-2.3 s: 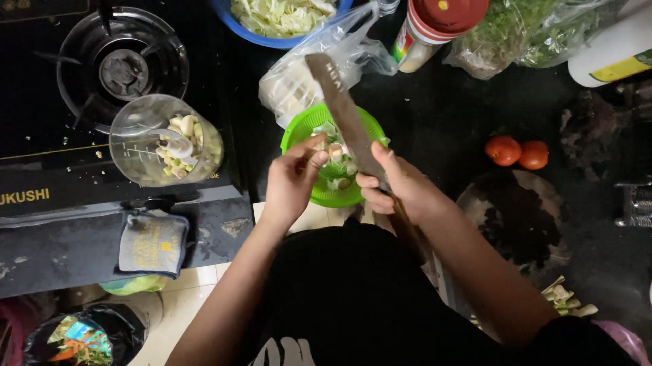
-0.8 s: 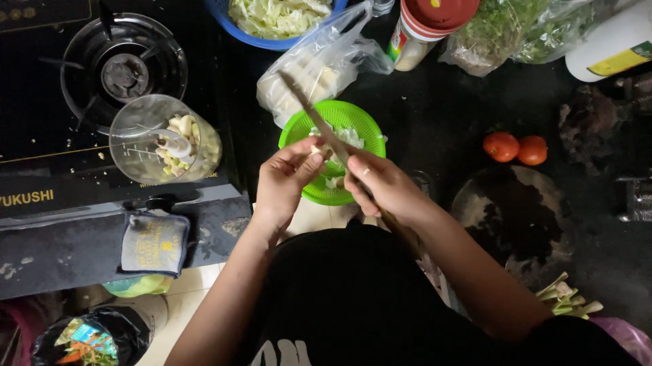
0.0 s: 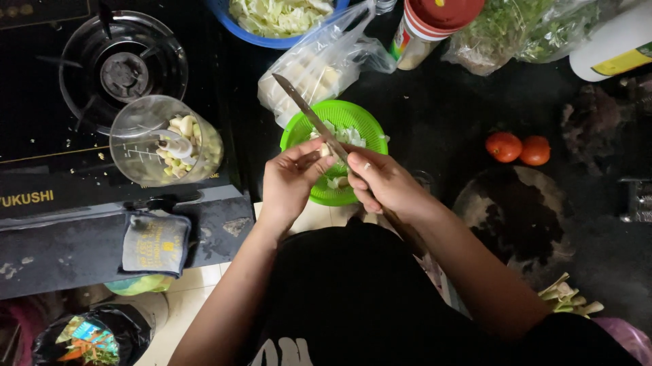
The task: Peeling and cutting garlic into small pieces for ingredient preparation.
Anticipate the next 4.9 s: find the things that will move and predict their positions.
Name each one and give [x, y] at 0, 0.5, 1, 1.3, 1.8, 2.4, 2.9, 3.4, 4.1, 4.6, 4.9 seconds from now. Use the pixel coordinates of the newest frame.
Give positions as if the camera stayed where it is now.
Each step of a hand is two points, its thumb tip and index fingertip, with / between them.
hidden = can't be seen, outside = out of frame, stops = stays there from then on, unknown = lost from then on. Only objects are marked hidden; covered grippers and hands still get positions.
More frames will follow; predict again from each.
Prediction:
large kitchen knife: [343, 158] [367, 149] [335, 158] [352, 146] [338, 161] [352, 154] [340, 159] [353, 153] [345, 154] [368, 157] [356, 154]
left hand: [331, 162]/[327, 142] [316, 154]/[324, 140] [319, 156]/[323, 145] [314, 152]/[319, 137] [324, 157]/[322, 139] [319, 155]/[314, 140] [321, 155]/[318, 139] [315, 150]/[312, 141] [324, 156]/[318, 144] [321, 158]/[321, 141] [321, 160]/[303, 133]
right hand: [352, 157]/[335, 164] [371, 142]/[358, 143] [343, 167]/[329, 143] [355, 147]/[339, 144] [345, 163]/[328, 147] [352, 143]/[344, 161] [347, 159]/[331, 142] [354, 145]/[345, 161] [349, 149]/[337, 160] [370, 146]/[366, 172] [362, 153]/[350, 146]

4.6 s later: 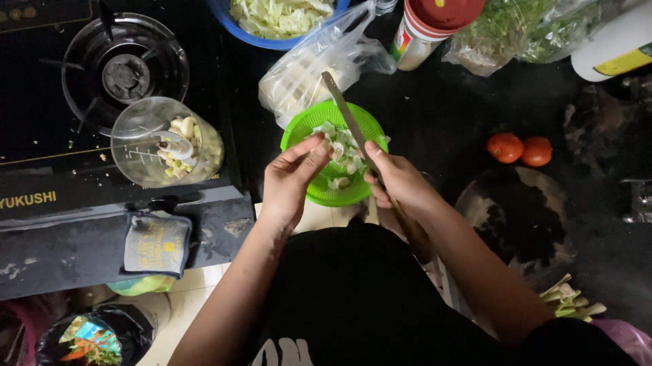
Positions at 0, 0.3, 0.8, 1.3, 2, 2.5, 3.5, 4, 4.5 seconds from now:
large kitchen knife: [368, 157] [356, 153] [338, 158] [380, 150] [389, 156] [353, 150] [337, 160] stops
garlic clove: [324, 144] [316, 152] [309, 152] hidden hidden hidden hidden hidden hidden
garlic clove: [343, 183] [343, 183] [343, 183] [343, 183] [337, 163] [333, 151] [325, 156] stops
left hand: [321, 157]/[320, 141] [321, 159]/[303, 132] [312, 161]/[299, 136] [195, 138]/[165, 110] [351, 181]/[345, 171] [326, 149]/[326, 140] [329, 158]/[327, 145] [333, 155]/[329, 143] [333, 158]/[330, 149]
right hand: [370, 145]/[366, 172] [362, 152]/[350, 145] [338, 174]/[328, 148] [384, 148]/[366, 138] [393, 147]/[373, 142] [364, 161]/[352, 145] [343, 174]/[337, 144] [343, 167]/[335, 143] [343, 170]/[339, 149]

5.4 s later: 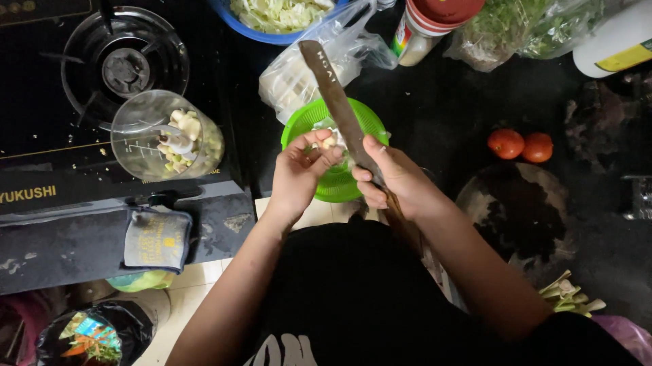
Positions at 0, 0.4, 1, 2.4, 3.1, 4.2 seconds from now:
large kitchen knife: [359, 147] [368, 155] [345, 156] [364, 158] [346, 153] [351, 153]
left hand: [337, 156]/[331, 136] [322, 150]/[323, 132] [330, 156]/[333, 144] stops
right hand: [372, 138]/[359, 163] [373, 138]/[364, 163] [354, 155]/[338, 143] [373, 130]/[349, 166] [352, 148]/[345, 170] [361, 146]/[366, 185]

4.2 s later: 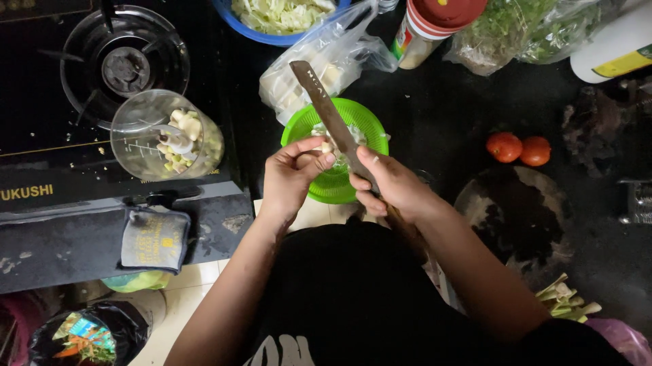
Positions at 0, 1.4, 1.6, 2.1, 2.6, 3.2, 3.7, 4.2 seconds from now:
large kitchen knife: [352, 154] [345, 158] [348, 158] [365, 157] [347, 158] [366, 153] [374, 150] [355, 153]
left hand: [329, 158]/[325, 142] [323, 157]/[323, 141] [323, 157]/[324, 140] [311, 148]/[315, 136] [318, 151]/[319, 138] [320, 151]/[323, 138] [310, 149]/[315, 138] [310, 150]/[317, 138]
right hand: [362, 146]/[367, 185] [353, 157]/[339, 163] [355, 154]/[362, 190] [371, 145]/[368, 169] [353, 155]/[336, 155] [371, 139]/[363, 159] [377, 136]/[366, 154] [359, 148]/[346, 141]

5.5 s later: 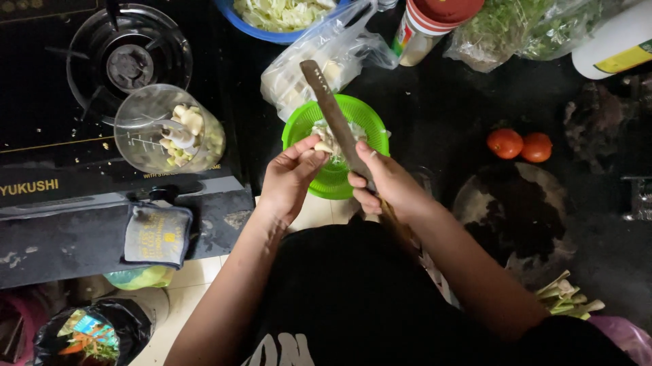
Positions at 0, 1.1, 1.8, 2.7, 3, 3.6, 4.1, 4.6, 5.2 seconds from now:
large kitchen knife: [352, 153] [362, 155] [346, 152] [344, 151] [345, 153] [347, 156] [373, 150] [337, 162] [344, 161]
left hand: [316, 158]/[318, 141] [233, 146]/[231, 121] [326, 155]/[329, 141] [328, 157]/[323, 133] [331, 159]/[327, 141] [329, 163]/[324, 145] [325, 156]/[313, 144] [323, 159]/[313, 150] [321, 158]/[311, 149]
right hand: [360, 144]/[358, 178] [365, 149]/[350, 159] [357, 157]/[338, 154] [354, 149]/[354, 184] [357, 148]/[358, 183] [359, 145]/[363, 188] [376, 132]/[369, 154] [346, 157]/[333, 171] [353, 149]/[359, 186]

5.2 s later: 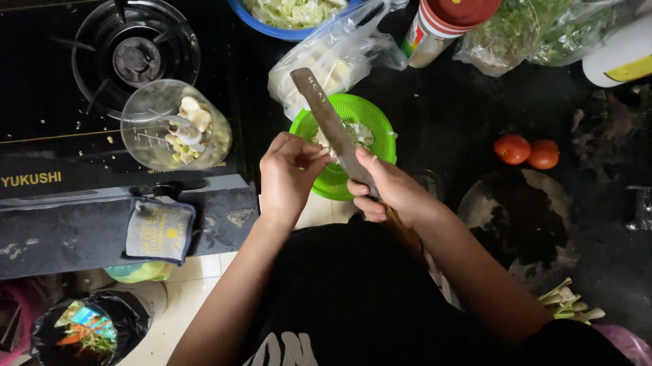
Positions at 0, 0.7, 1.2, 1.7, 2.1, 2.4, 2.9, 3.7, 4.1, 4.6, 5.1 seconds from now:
large kitchen knife: [350, 161] [352, 159] [350, 160] [349, 160] [352, 159] [365, 155] [345, 158] [355, 156] stops
left hand: [327, 157]/[318, 148] [327, 156]/[322, 137] [330, 161]/[327, 141] [332, 160]/[328, 142] [330, 160]/[329, 142] [328, 154]/[330, 138] [326, 150]/[331, 140] [330, 155]/[329, 139] [332, 153]/[325, 143] [327, 154]/[317, 141] [330, 160]/[324, 146]
right hand: [360, 149]/[365, 187] [360, 152]/[359, 183] [359, 151]/[365, 189] [361, 152]/[365, 190] [361, 151]/[365, 190] [369, 144]/[364, 160] [355, 159]/[339, 141] [359, 147]/[355, 167] [353, 149]/[342, 162] [363, 149]/[346, 159] [354, 149]/[348, 167]

